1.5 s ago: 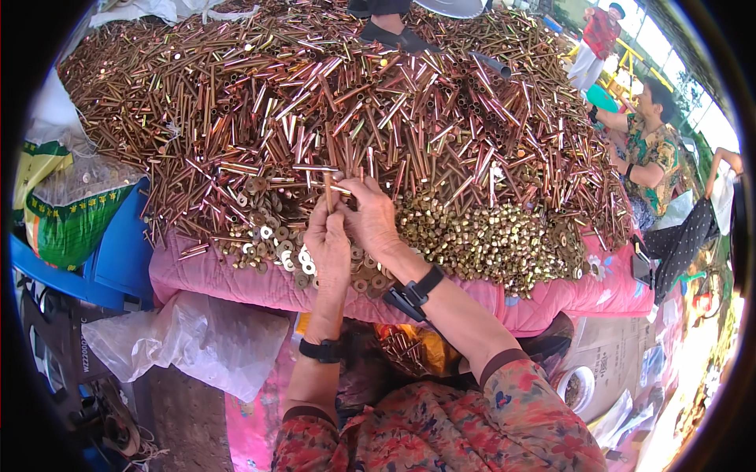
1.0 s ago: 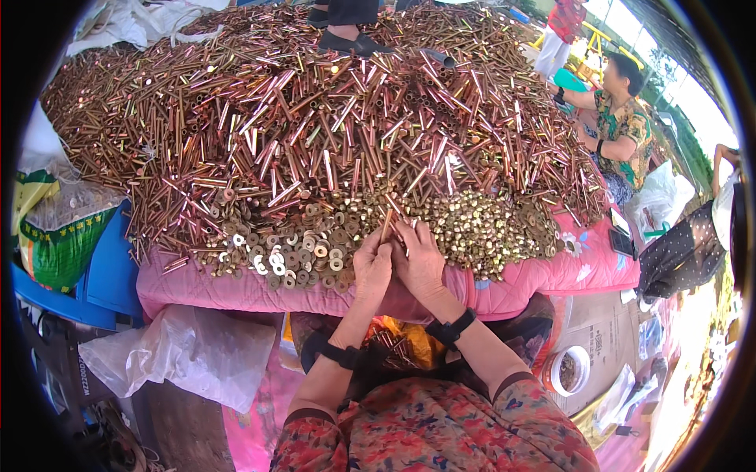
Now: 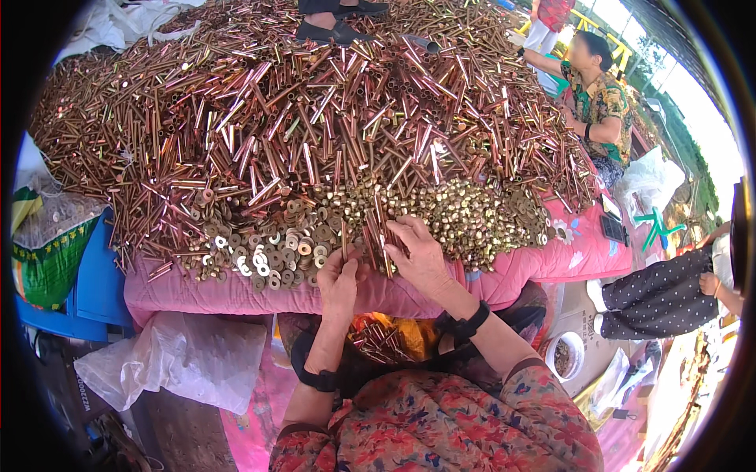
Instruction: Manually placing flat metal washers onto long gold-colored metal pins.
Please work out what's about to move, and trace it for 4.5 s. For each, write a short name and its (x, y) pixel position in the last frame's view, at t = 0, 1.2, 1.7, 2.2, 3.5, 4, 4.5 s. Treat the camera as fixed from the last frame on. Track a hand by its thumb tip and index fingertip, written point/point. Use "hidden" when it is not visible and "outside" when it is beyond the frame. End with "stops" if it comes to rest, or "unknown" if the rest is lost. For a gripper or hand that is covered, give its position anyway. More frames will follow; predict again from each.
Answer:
gold metal pin: (344, 241) (325, 276) (320, 281) (348, 281) (364, 285) (361, 290) (365, 297)
copper-colored metal sleeve: hidden hidden hidden hidden (388, 272) (383, 281) (371, 295)
left hand: (353, 258)/(354, 246) (319, 287)/(323, 285) (314, 289)/(316, 292) (335, 288)/(341, 290) (354, 293)/(354, 285) (350, 297)/(352, 292) (357, 294)/(365, 296)
right hand: (392, 245)/(394, 225) (358, 273)/(360, 262) (352, 264)/(356, 257) (361, 273)/(356, 268) (411, 277)/(401, 265) (408, 282)/(395, 271) (381, 300)/(374, 291)

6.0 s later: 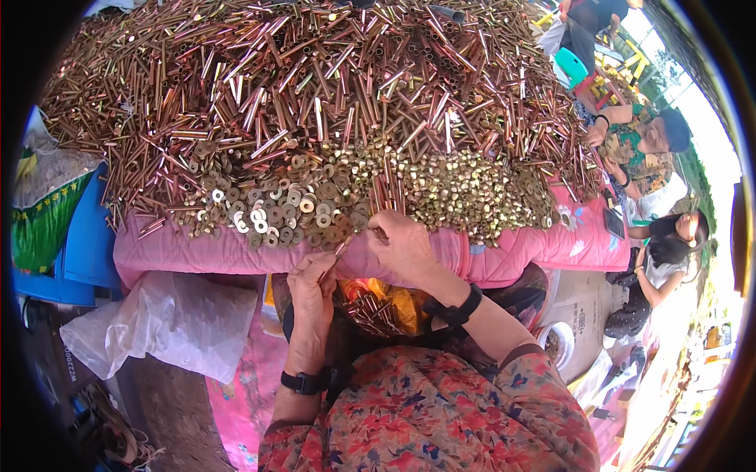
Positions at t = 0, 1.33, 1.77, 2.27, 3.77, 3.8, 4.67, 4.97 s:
gold metal pin: (339, 251) (377, 269) (380, 273) (385, 273) hidden hidden hidden hidden
copper-colored metal sleeve: (344, 247) (383, 267) (385, 272) (390, 272) hidden hidden hidden hidden
gold metal pin: hidden hidden hidden hidden (322, 134) (320, 134) (349, 266) (368, 269)
left hand: (326, 256)/(328, 261) (373, 270)/(372, 267) (369, 271)/(369, 268) (376, 272)/(375, 271) (334, 128)/(330, 128) (332, 126)/(328, 127) (342, 252)/(351, 249) (362, 255)/(370, 255)
right hand: (375, 237)/(377, 232) (398, 259)/(396, 258) (395, 268)/(402, 266) (398, 268)/(407, 272) (405, 271)/(411, 272) (404, 271)/(410, 272) (416, 226)/(417, 216) (417, 222)/(418, 216)

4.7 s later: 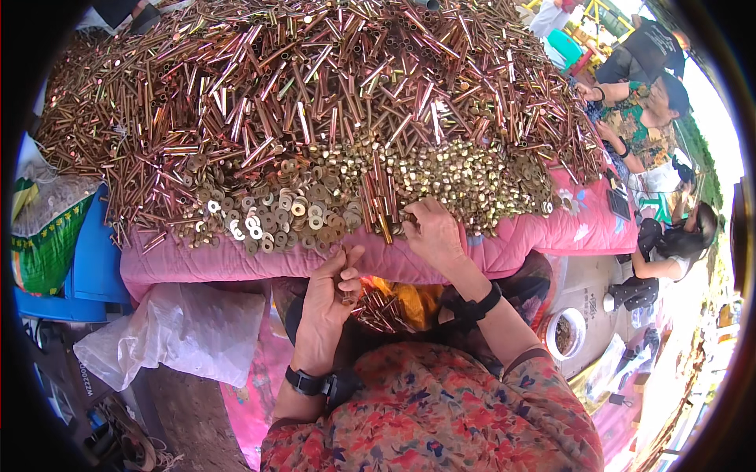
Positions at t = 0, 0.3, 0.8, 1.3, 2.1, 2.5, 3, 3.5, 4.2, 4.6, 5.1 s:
gold metal pin: (345, 267) (364, 268) (380, 256) (372, 252) (380, 261) (369, 255) (377, 244) (379, 253) (372, 256) (367, 254) (375, 248)
copper-colored metal sleeve: hidden hidden hidden hidden hidden hidden (405, 215) (415, 228) (376, 251) (370, 250) (380, 245)
left hand: (337, 253)/(346, 249) (357, 255)/(366, 254) (376, 256)/(377, 253) (364, 253)/(366, 253) (370, 255)/(375, 259) (357, 257)/(362, 260) (361, 254)/(361, 255) (362, 262)/(362, 263) (355, 255)/(362, 253) (357, 257)/(360, 259) (363, 252)/(362, 256)
right hand: (411, 222)/(411, 211) (411, 217)/(412, 211) (422, 213)/(423, 210) (424, 224)/(427, 217) (392, 256)/(393, 245) (395, 207)/(404, 193) (397, 224)/(396, 220) (410, 231)/(406, 230) (396, 247)/(398, 240) (422, 220)/(424, 213) (400, 234)/(396, 228)

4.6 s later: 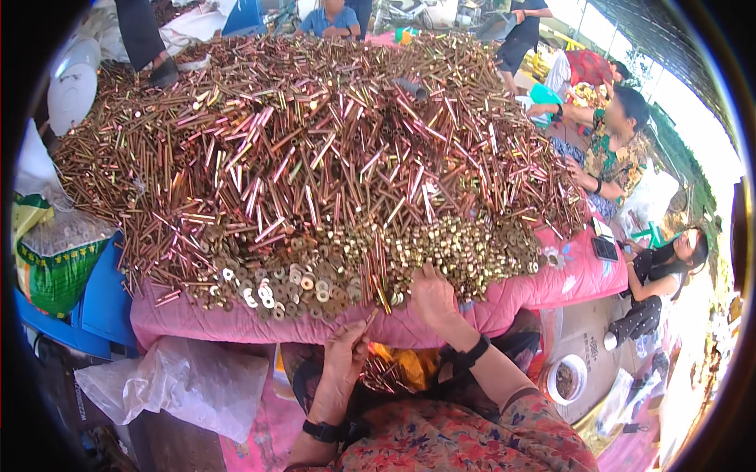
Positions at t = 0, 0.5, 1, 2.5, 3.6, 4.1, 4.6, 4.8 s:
gold metal pin: (369, 321) (376, 316) (380, 329) (378, 339) (378, 340) (377, 342) (381, 345) hidden
copper-colored metal sleeve: (371, 317) (380, 313) (383, 326) (380, 338) (381, 339) (379, 341) (384, 345) hidden
left hand: (359, 324)/(362, 325) (365, 320)/(364, 323) (370, 327)/(372, 327) (368, 337)/(366, 339) (369, 339)/(367, 343) (369, 340)/(366, 344) (378, 348)/(378, 351) (348, 309)/(347, 306)
right hand: (417, 289)/(419, 283) (398, 303)/(394, 298) (395, 319)/(390, 309) (391, 333)/(389, 330) (392, 323)/(399, 340) (387, 337)/(397, 334) (388, 341)/(405, 340) (393, 333)/(408, 333)

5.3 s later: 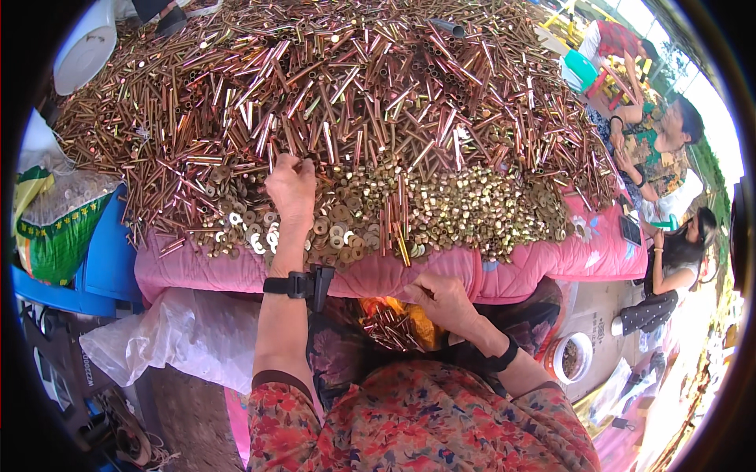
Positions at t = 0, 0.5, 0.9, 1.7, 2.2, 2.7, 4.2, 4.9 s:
gold metal pin: (295, 169) (317, 231) (371, 254) (378, 271) (362, 272) (370, 259) (375, 271) (377, 274)
copper-colored metal sleeve: hidden hidden hidden hidden (406, 192) (397, 241) (379, 265) (382, 268)
left hand: (307, 160)/(295, 161) (316, 251)/(332, 242) (361, 265)/(370, 268) (375, 265)/(387, 276) (359, 267)/(371, 274) (356, 271)/(362, 272) (367, 274)/(367, 276) (371, 273)/(371, 276)
right hand: (409, 290)/(419, 290) (431, 247)/(434, 244) (427, 240)/(430, 237) (392, 260)/(392, 251) (406, 204)/(414, 198) (422, 246)/(409, 233) (425, 238)/(423, 233) (423, 244)/(421, 235)

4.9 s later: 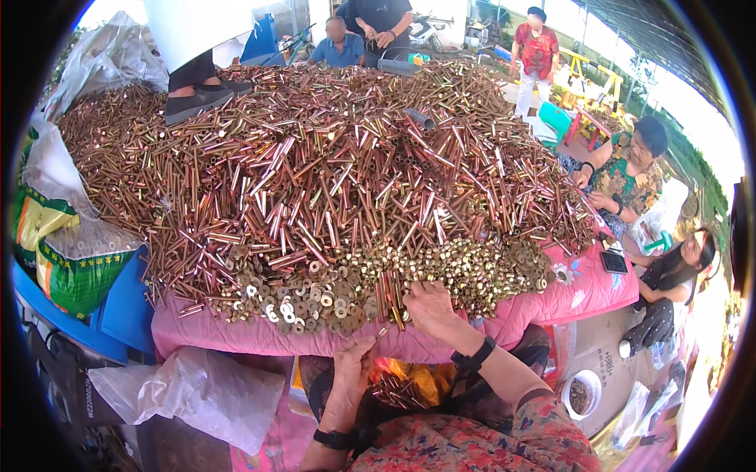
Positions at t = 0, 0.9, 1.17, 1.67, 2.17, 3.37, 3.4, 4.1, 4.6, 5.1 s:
gold metal pin: (377, 339) (387, 337) (390, 343) (395, 347) (392, 352) hidden hidden hidden hidden hidden
copper-colored metal sleeve: (380, 334) (392, 334) (395, 339) (400, 344) (396, 351) hidden hidden hidden hidden hidden
left hand: (371, 338)/(371, 341) (376, 337)/(376, 339) (382, 342)/(381, 344) (388, 345)/(385, 347) (383, 347)/(380, 352) (307, 275)/(305, 273) (298, 266)/(295, 265) (336, 270)/(328, 263) (366, 236)/(359, 234) (368, 236)/(360, 239)
right hand: (417, 312)/(414, 305) (406, 323)/(403, 319) (408, 336)/(404, 329) (407, 337)/(411, 336) (403, 347)/(410, 344) (409, 347)/(420, 348) (409, 348)/(419, 348) (410, 333)/(420, 335) (408, 332)/(416, 334) (406, 333)/(413, 333)

